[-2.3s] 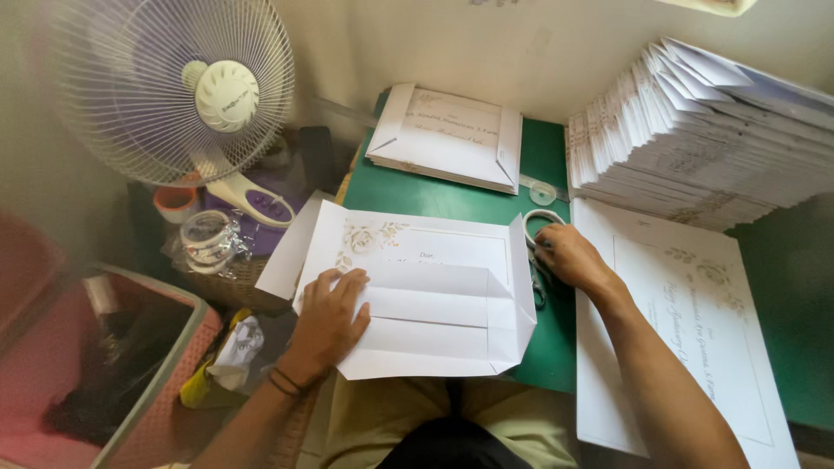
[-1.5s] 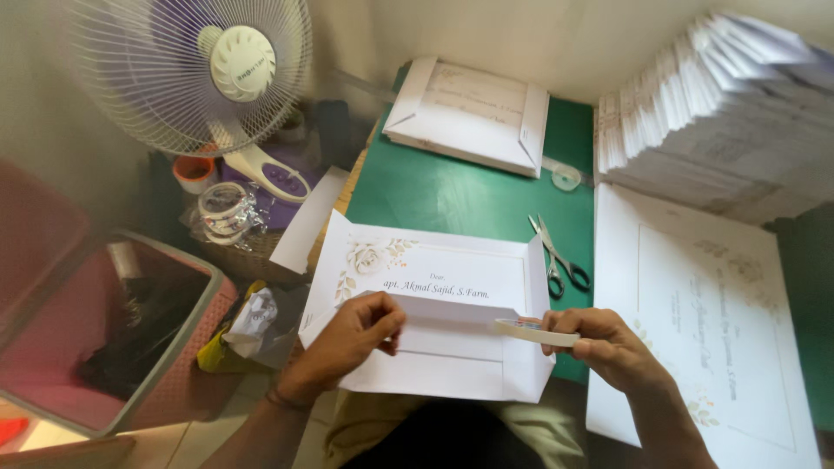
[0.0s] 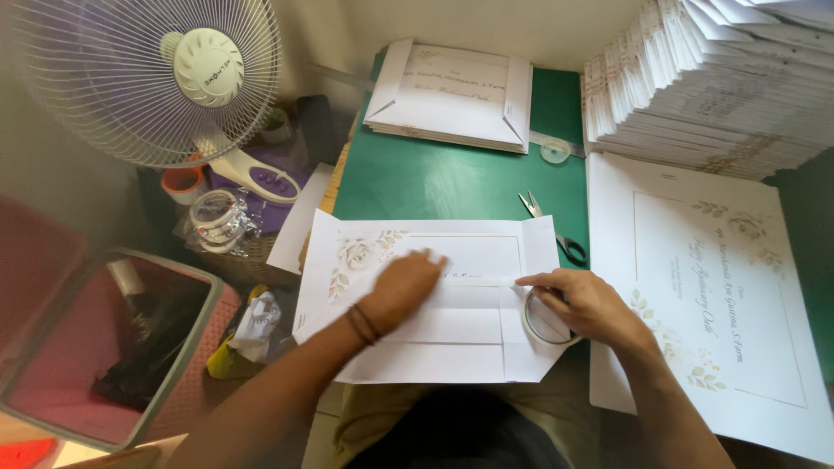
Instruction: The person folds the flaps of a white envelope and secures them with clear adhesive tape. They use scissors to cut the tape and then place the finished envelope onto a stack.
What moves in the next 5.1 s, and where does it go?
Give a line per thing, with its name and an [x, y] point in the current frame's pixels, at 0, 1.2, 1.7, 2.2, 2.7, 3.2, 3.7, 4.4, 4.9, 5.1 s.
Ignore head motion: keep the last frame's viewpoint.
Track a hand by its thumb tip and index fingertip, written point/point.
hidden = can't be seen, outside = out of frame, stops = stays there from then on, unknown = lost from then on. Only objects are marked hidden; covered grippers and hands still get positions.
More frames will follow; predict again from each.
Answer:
white floral paper envelope: [427, 300] [369, 314] [370, 316] [374, 302] [408, 234] [413, 236] [413, 236] [414, 232] stops
white adhesive tape roll: [553, 317] [444, 260] [436, 326] [504, 303] [494, 281] [491, 283] [499, 325] [526, 331] [523, 339] [510, 313]
black-handled scissors: [555, 234] [474, 324] [532, 243] [543, 253] stops
left hand: [433, 270]/[432, 267] [431, 260]/[432, 269] [441, 310]/[439, 303] [416, 371]/[421, 329] [420, 309]/[413, 257] [447, 293]/[453, 298] [343, 296]/[333, 297] [349, 300]/[318, 278] [504, 326]/[497, 310] [496, 294]/[486, 295]
right hand: [532, 294]/[518, 282] [494, 360]/[500, 323] [538, 266]/[543, 255] [490, 312]/[489, 299] [502, 277]/[500, 271] [494, 281]/[495, 276] [488, 301]/[481, 301] [509, 309]/[496, 306] [521, 316]/[509, 298] [559, 270]/[563, 256]

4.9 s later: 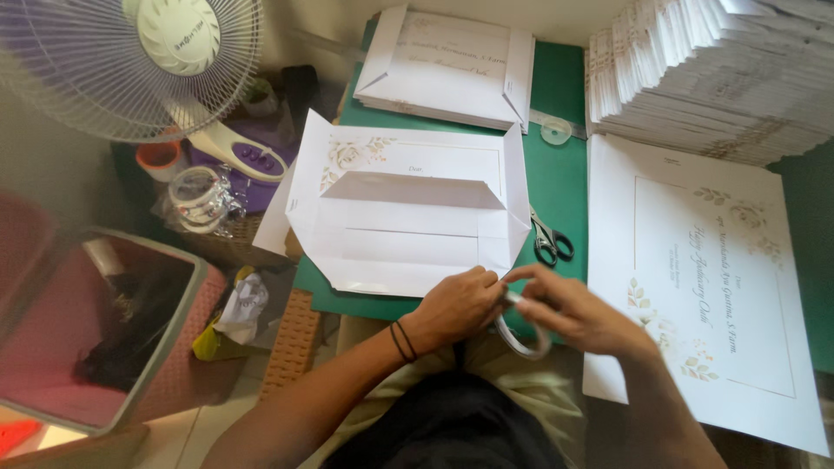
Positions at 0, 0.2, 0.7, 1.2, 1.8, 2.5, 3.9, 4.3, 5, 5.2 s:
white floral paper envelope: [409, 211] [412, 208] [406, 215] [408, 212] [407, 213] [407, 214] [402, 216] [404, 209] [415, 236] [416, 237]
white adhesive tape roll: [523, 326] [511, 299] [499, 267] [497, 271] [497, 270] [505, 275] [533, 245] [563, 196] stops
black-handled scissors: [546, 238] [551, 238] [531, 282] [530, 278] [569, 243] [529, 270] [535, 240] stops
left hand: [504, 312]/[497, 296] [496, 280]/[486, 280] [485, 257]/[475, 290] [484, 256]/[476, 288] [485, 256]/[478, 289] [492, 258]/[485, 270] [450, 269]/[439, 267] [377, 233]/[348, 194] [394, 267]/[362, 221] [394, 268]/[364, 222]
right hand: [522, 302]/[510, 284] [563, 257]/[567, 241] [534, 301]/[541, 280] [528, 304]/[542, 289] [585, 279]/[576, 246] [550, 272]/[530, 260] [531, 261]/[529, 256] [542, 215]/[544, 191] [409, 246]/[401, 225] [420, 254]/[412, 235]

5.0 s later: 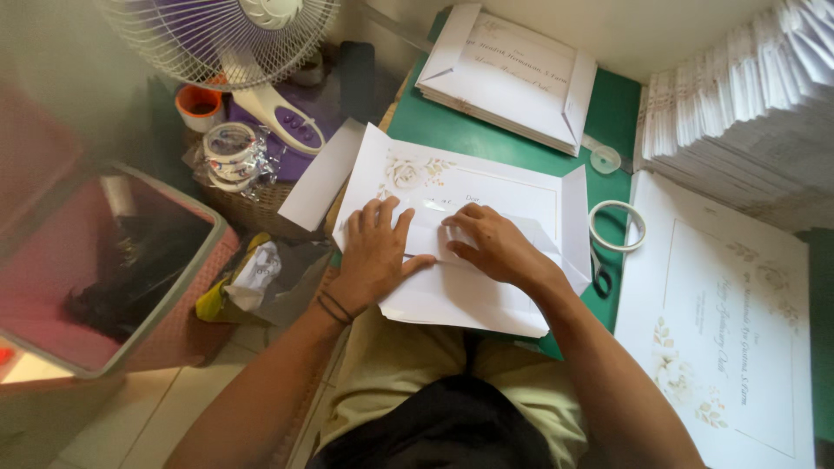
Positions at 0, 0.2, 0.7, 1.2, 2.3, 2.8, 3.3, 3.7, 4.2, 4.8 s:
white floral paper envelope: [461, 237] [462, 239] [467, 239] [468, 235] [470, 233] [471, 212] [470, 219] stops
left hand: [432, 264]/[408, 211] [432, 265]/[409, 213] [430, 266]/[407, 213] [431, 262]/[394, 211] [430, 261]/[399, 214] [429, 230]/[410, 182] [423, 230]/[406, 188] stops
right hand: [453, 247]/[447, 223] [462, 256]/[456, 236] [457, 260]/[454, 241] [427, 208]/[426, 203] [421, 198]/[426, 197] [776, 210]/[765, 223] [392, 286]/[390, 283] [383, 280]/[381, 270] [385, 289]/[385, 278] [387, 285]/[385, 279]

